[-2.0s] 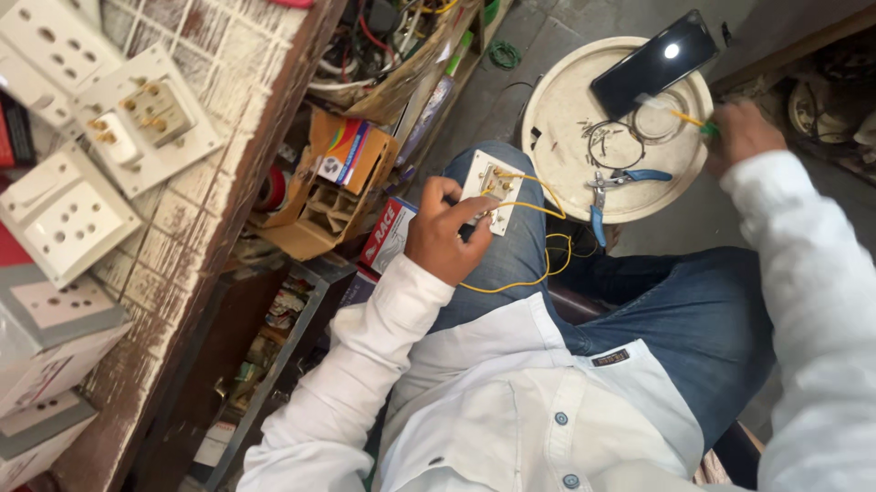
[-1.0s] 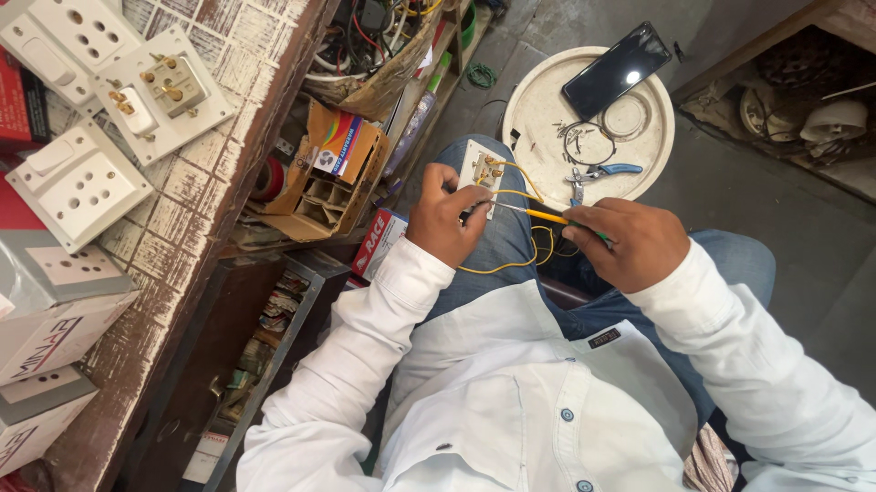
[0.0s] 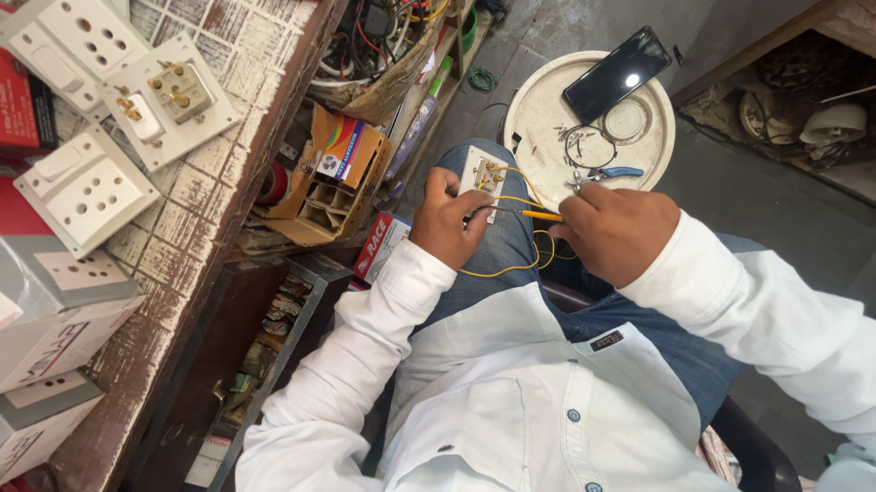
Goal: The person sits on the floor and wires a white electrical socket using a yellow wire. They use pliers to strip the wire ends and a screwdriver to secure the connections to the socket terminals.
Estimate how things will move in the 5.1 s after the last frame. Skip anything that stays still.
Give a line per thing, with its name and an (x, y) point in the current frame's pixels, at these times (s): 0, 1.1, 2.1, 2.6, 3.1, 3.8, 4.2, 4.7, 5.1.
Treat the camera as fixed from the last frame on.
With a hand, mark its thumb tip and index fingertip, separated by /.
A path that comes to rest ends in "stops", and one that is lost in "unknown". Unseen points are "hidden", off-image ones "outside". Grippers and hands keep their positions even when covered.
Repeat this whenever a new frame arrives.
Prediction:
white socket plate with yellow wire loop: (483, 179) (488, 187) (485, 209) outside hidden hidden hidden hidden hidden
yellow and green screwdriver: (543, 215) (587, 186) (560, 220) outside outside (567, 193) (560, 184) stops
blue-handled wire stripping pliers: (593, 175) (593, 175) (593, 175) (593, 175) (593, 175) (593, 175) (593, 175) (588, 200) (598, 204)
long yellow wire: (517, 268) (517, 268) (517, 268) (494, 285) (479, 259) (518, 266) (536, 262) (546, 242) (554, 234)
left hand: (488, 215)/(488, 200) (484, 215)/(474, 179) (476, 200)/(480, 207) (491, 215)/(486, 211) (448, 207)/(472, 202) (484, 219)/(479, 205) (490, 219)/(492, 218) (528, 200)/(536, 192) (536, 200)/(547, 193)
right hand: (561, 235)/(576, 219) (589, 205)/(587, 205) (542, 242)/(526, 239) outside (511, 38)/(505, 36) (564, 208)/(562, 187) (568, 218)/(588, 168) (579, 234)/(590, 185) (584, 242)/(586, 197)

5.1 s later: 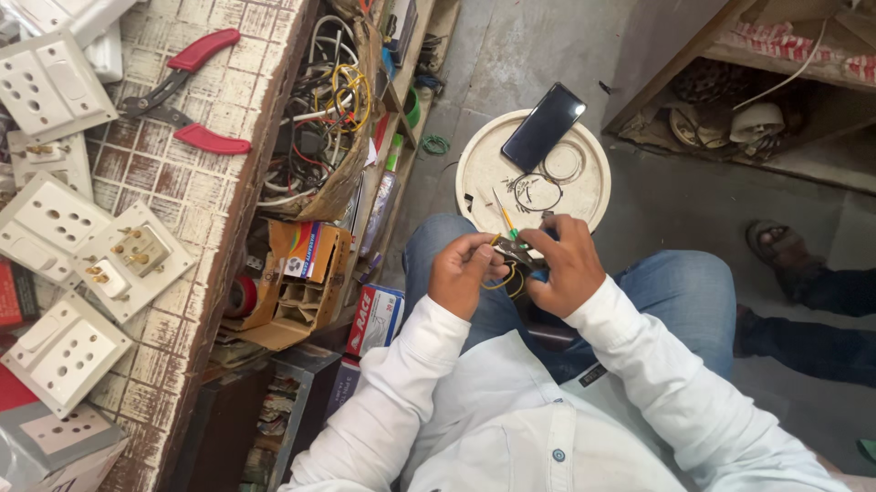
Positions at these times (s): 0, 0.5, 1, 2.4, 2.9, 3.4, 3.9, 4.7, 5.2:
blue-handled wire stripping pliers: (526, 253) (521, 256) (511, 270) (569, 208) stops
long yellow wire: (504, 282) (502, 283) (508, 288) (610, 289) (594, 299) (708, 288) (564, 357) (535, 373) (586, 302)
white socket plate with brass terminals: (131, 260) (131, 260) (131, 260) (131, 260) (131, 260) (131, 260) (131, 260) (145, 245) (451, 293)
left hand: (485, 250)/(495, 241) (488, 255)/(494, 244) (517, 272)/(485, 273) (560, 275)/(563, 269) (542, 282)/(545, 270) (506, 299)/(507, 282) (306, 260)/(279, 235) (163, 249)/(122, 255) (467, 288)/(437, 288)
right hand: (538, 279)/(527, 239) (530, 277)/(524, 237) (516, 301)/(507, 270) (546, 292)/(569, 284) (556, 303)/(561, 303) (523, 298)/(544, 291) (536, 276)/(531, 271) (522, 292)/(513, 288) (484, 300)/(475, 296)

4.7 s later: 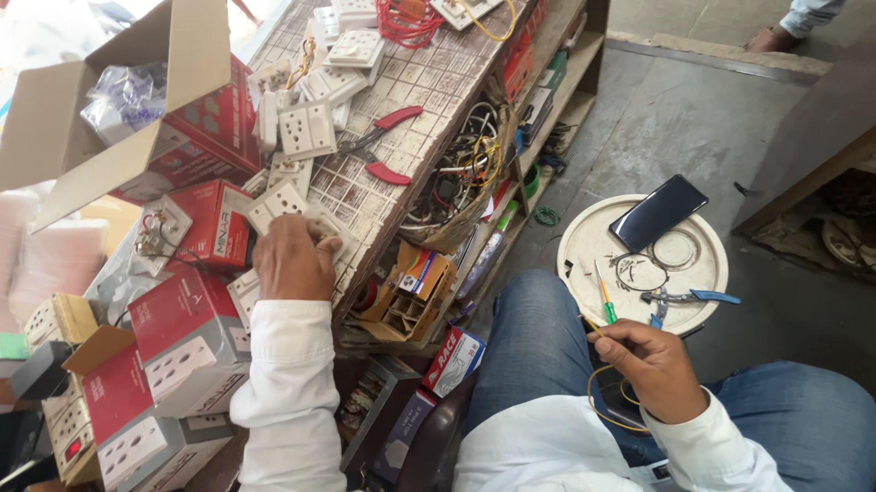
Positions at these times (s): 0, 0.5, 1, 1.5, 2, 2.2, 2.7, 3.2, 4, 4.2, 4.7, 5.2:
long yellow wire: (597, 403) (664, 363) (632, 343) (658, 361) (661, 364) (663, 360) (668, 359) (666, 356) (669, 355) (671, 358) (660, 353) (656, 350)
white socket plate with brass terminals: (326, 232) (533, 336) (537, 372) (543, 362) stops
left hand: (338, 236)/(316, 234) (549, 333)/(520, 327) (522, 365)/(522, 348) (531, 382)/(533, 367) (543, 376)/(537, 360) (546, 373)/(543, 365) (546, 374)/(543, 366) (548, 378)/(540, 368) (543, 376)/(539, 369) (545, 377)/(538, 370) (542, 379)/(539, 364) (549, 383)/(536, 369)
right hand: (601, 345)/(593, 342) (562, 348)/(555, 344) (524, 329)/(522, 326) (574, 365)/(576, 361) (574, 371)/(578, 370) (570, 373)/(575, 373) (568, 375)/(572, 375) (566, 378)/(572, 377) (563, 379)/(568, 379) (561, 375)/(565, 380) (565, 382)/(564, 371) (570, 372)/(563, 366)

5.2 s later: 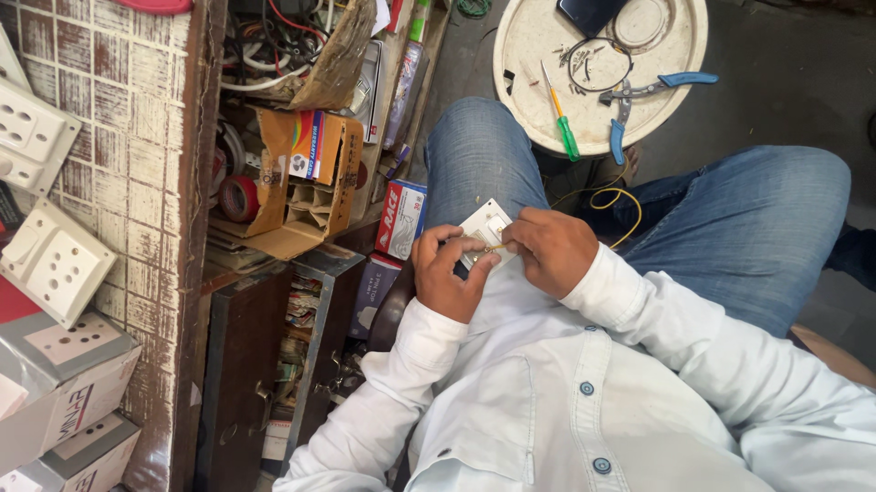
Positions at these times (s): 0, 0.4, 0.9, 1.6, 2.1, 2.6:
long yellow wire: (620, 198) (621, 198) (584, 191) (573, 191) (602, 225) (629, 241)
white socket plate with brass terminals: (485, 232) (481, 230) (484, 225) (541, 232) (564, 269) (558, 295)
left hand: (496, 260)/(479, 248) (491, 258)/(476, 248) (490, 252)/(485, 243) (450, 184)/(457, 176) (447, 207)/(448, 207) (440, 210)/(439, 212)
right hand: (518, 246)/(509, 242) (513, 247)/(509, 243) (515, 248)/(520, 226) (559, 244)/(554, 216) (584, 281)/(584, 254) (590, 297)/(576, 280)

